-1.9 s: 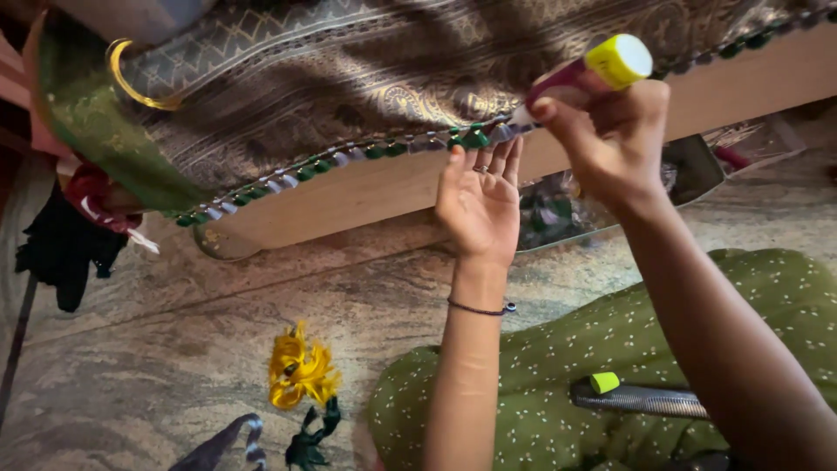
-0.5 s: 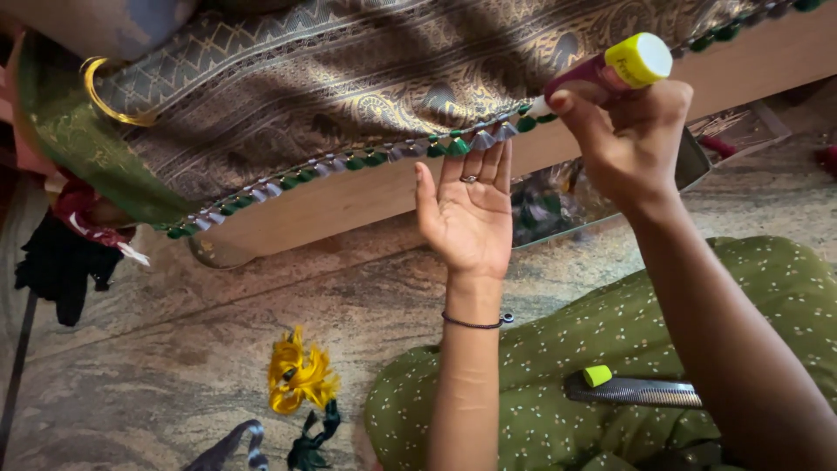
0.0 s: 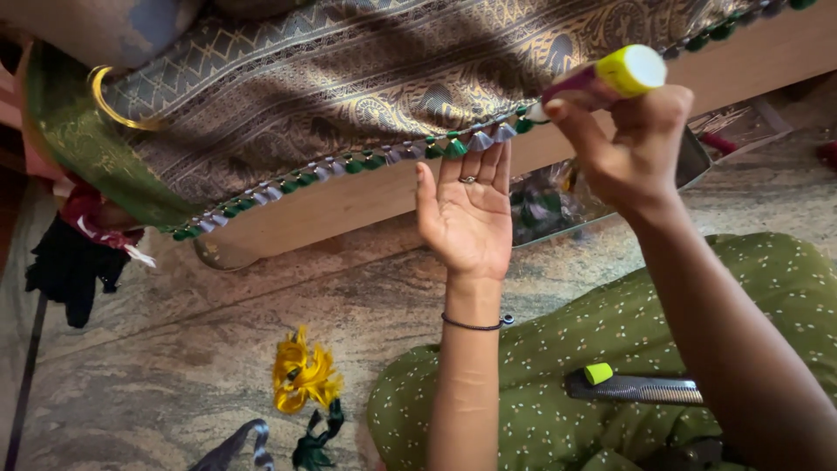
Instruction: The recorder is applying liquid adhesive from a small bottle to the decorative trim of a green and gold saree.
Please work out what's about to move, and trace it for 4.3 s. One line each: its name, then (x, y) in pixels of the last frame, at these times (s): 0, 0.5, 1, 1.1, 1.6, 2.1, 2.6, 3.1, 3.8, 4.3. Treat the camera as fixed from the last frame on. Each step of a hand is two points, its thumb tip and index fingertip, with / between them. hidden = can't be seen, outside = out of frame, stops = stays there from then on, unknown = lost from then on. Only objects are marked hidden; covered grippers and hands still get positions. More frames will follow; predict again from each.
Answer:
maroon and yellow glue bottle: (600, 82) (606, 83) (596, 97) (614, 92) (618, 95) (656, 84) (682, 73) (665, 87) (673, 73) (716, 123)
green and gold saree with tassel trim: (360, 81) (384, 79) (396, 73) (396, 73) (419, 68) (431, 67) (427, 68) (424, 73) (420, 68) (487, 44)
left hand: (416, 168)/(465, 136) (449, 160)/(490, 132) (450, 163)/(502, 135) (450, 163)/(501, 134) (449, 167)/(501, 135) (450, 167)/(505, 136) (449, 168)/(503, 141) (444, 169)/(500, 141) (443, 166)/(495, 140) (502, 140)/(538, 116)
right hand: (554, 105)/(559, 99) (570, 105)/(567, 100) (555, 122)/(556, 109) (566, 117)/(567, 108) (577, 116)/(576, 104) (610, 105)/(610, 99) (621, 101)/(621, 97) (611, 106)/(615, 96) (620, 94)/(622, 90) (686, 137)/(687, 114)

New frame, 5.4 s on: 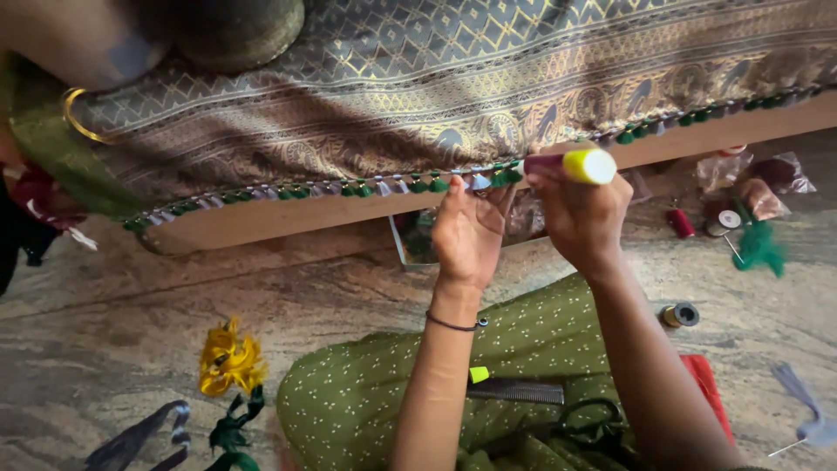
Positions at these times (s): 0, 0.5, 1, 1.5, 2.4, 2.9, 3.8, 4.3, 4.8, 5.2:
maroon and yellow glue bottle: (568, 167) (604, 156) (599, 153) (627, 142) (591, 153) (624, 146) (636, 144) (631, 147) (645, 144) (640, 142)
green and gold saree with tassel trim: (405, 92) (418, 92) (420, 91) (426, 88) (430, 86) (430, 84) (432, 86) (434, 85) stops
left hand: (454, 186)/(469, 174) (472, 183)/(499, 171) (479, 183)/(504, 173) (472, 180)/(509, 170) (476, 177)/(516, 167) (477, 181)/(509, 171) stops
right hand: (547, 168)/(552, 161) (576, 164)/(566, 160) (568, 163)/(566, 159) (597, 149)/(590, 149) (560, 162)/(570, 157) (586, 153)/(586, 148) (601, 149)/(600, 144) (598, 151)/(595, 147) (608, 149)/(607, 145) (606, 145)/(611, 140)

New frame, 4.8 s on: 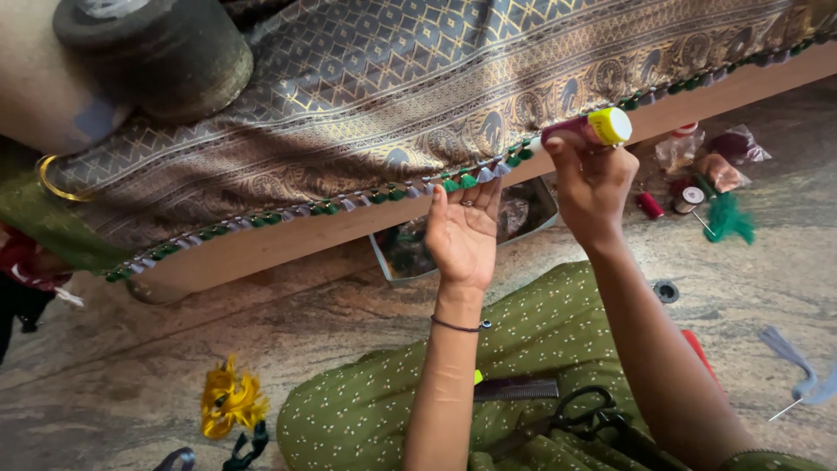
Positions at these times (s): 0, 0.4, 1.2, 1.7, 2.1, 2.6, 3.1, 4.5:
maroon and yellow glue bottle: (585, 132) (579, 131) (653, 138) (617, 137) (616, 138) (619, 136) (609, 151) (609, 155)
green and gold saree with tassel trim: (379, 102) (381, 101) (438, 81) (445, 71) (443, 73) (439, 73) (438, 77) (434, 86)
left hand: (435, 191)/(468, 172) (435, 192)/(468, 174) (495, 156)/(534, 138) (504, 163)/(539, 147) (502, 163)/(540, 152) (505, 164)/(532, 154) (503, 166)/(533, 155) (527, 171)/(535, 162)
right hand: (551, 142)/(550, 138) (549, 138)/(553, 133) (625, 145)/(640, 116) (590, 143)/(596, 119) (583, 147)/(590, 124) (585, 144)/(591, 123) (582, 150)/(588, 131) (567, 161)/(584, 161)

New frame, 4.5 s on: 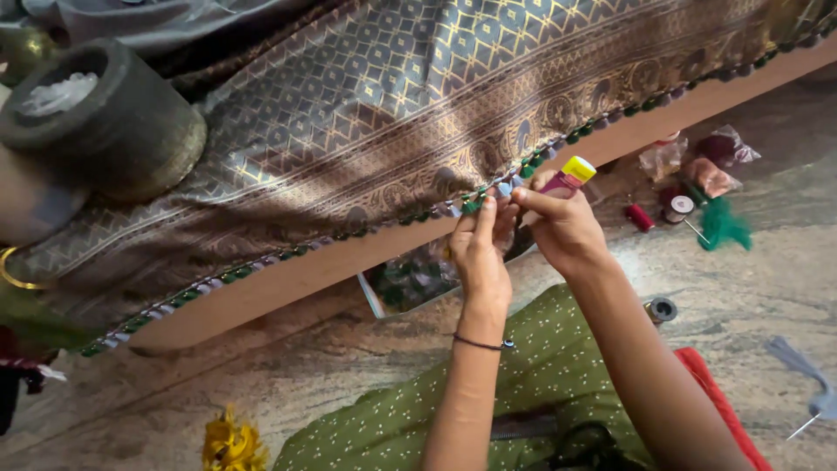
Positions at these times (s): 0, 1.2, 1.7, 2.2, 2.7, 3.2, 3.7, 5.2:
maroon and yellow glue bottle: (565, 182) (670, 175) (616, 179) (607, 183) (640, 168) (624, 179) (648, 172) (701, 158)
green and gold saree with tassel trim: (386, 128) (416, 121) (426, 125) (426, 128) (433, 128) (436, 125) (436, 125) (442, 127)
left hand: (487, 203)/(495, 192) (462, 166)/(521, 127) (476, 184)/(524, 162) (482, 191)/(524, 168) (480, 183)/(533, 151) (484, 182)/(537, 160) (483, 174)/(539, 142) (472, 182)/(541, 142)
right hand: (525, 191)/(542, 189) (636, 184)/(644, 156) (579, 191)/(586, 165) (566, 197)/(575, 172) (594, 183)/(601, 161) (588, 188)/(594, 164) (610, 182)/(618, 159) (655, 160)/(664, 149)

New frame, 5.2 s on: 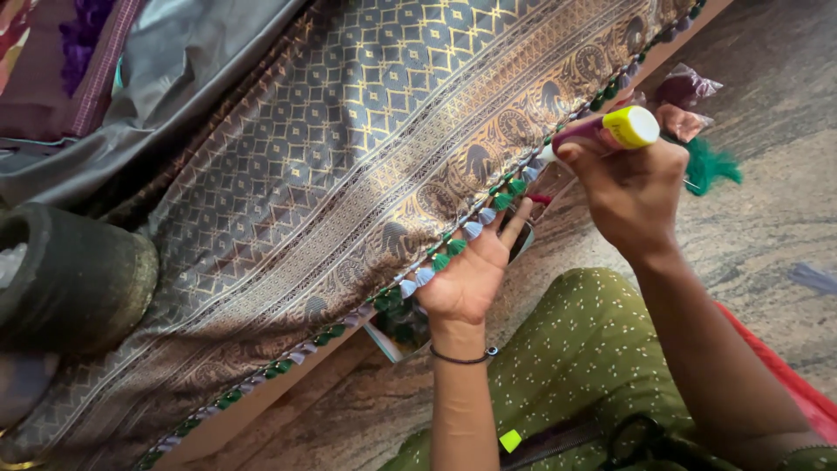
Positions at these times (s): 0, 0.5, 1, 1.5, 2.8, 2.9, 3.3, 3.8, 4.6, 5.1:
maroon and yellow glue bottle: (603, 135) (607, 133) (624, 123) (630, 117) (646, 110) (660, 107) (650, 107) (744, 95) (685, 72) (719, 54)
green and gold saree with tassel trim: (347, 190) (349, 190) (350, 188) (354, 190) (358, 188) (360, 188) (358, 186) (425, 122) (466, 127) (486, 114)
left hand: (395, 230)/(448, 168) (399, 231)/(448, 168) (393, 236)/(448, 170) (401, 235)/(449, 174) (404, 236)/(454, 174) (401, 237)/(455, 174) (404, 228)/(453, 170) (477, 151)/(525, 121) (576, 120)/(630, 84) (582, 118)/(633, 85)
right hand: (562, 150)/(567, 137) (568, 146)/(574, 133) (581, 136)/(590, 118) (591, 129)/(599, 114) (613, 113)/(624, 109) (617, 111)/(629, 102) (612, 112)/(624, 104) (704, 96)/(722, 80) (656, 95)/(643, 100) (679, 81)/(675, 75)

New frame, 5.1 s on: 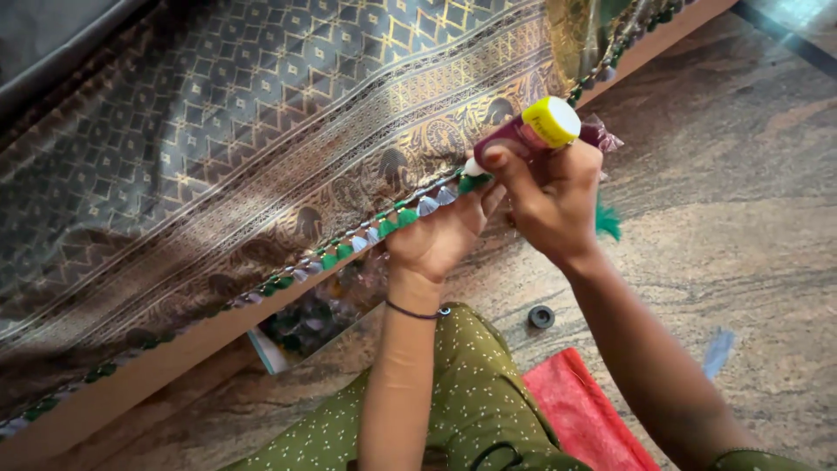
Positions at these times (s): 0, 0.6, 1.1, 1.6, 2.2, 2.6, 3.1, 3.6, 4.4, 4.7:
maroon and yellow glue bottle: (524, 135) (523, 143) (554, 128) (549, 126) (573, 116) (600, 110) (593, 111) (592, 108) (638, 56) outside
green and gold saree with tassel trim: (301, 150) (311, 136) (317, 131) (318, 130) (321, 127) (322, 128) (326, 126) (323, 125) (324, 33) outside
left hand: (407, 171)/(458, 146) (424, 172)/(466, 155) (423, 165)/(477, 142) (418, 169)/(472, 146) (416, 171)/(469, 152) (414, 171)/(471, 144) (411, 171)/(469, 141) (408, 175)/(466, 140) (178, 50)/(224, 7) outside
right hand: (488, 153)/(490, 146) (498, 155)/(499, 146) (522, 143)/(518, 139) (518, 141)/(517, 140) (544, 130)/(541, 128) (565, 121)/(556, 122) (561, 120)/(561, 122) (561, 116)/(565, 112) (621, 49)/(609, 49) outside

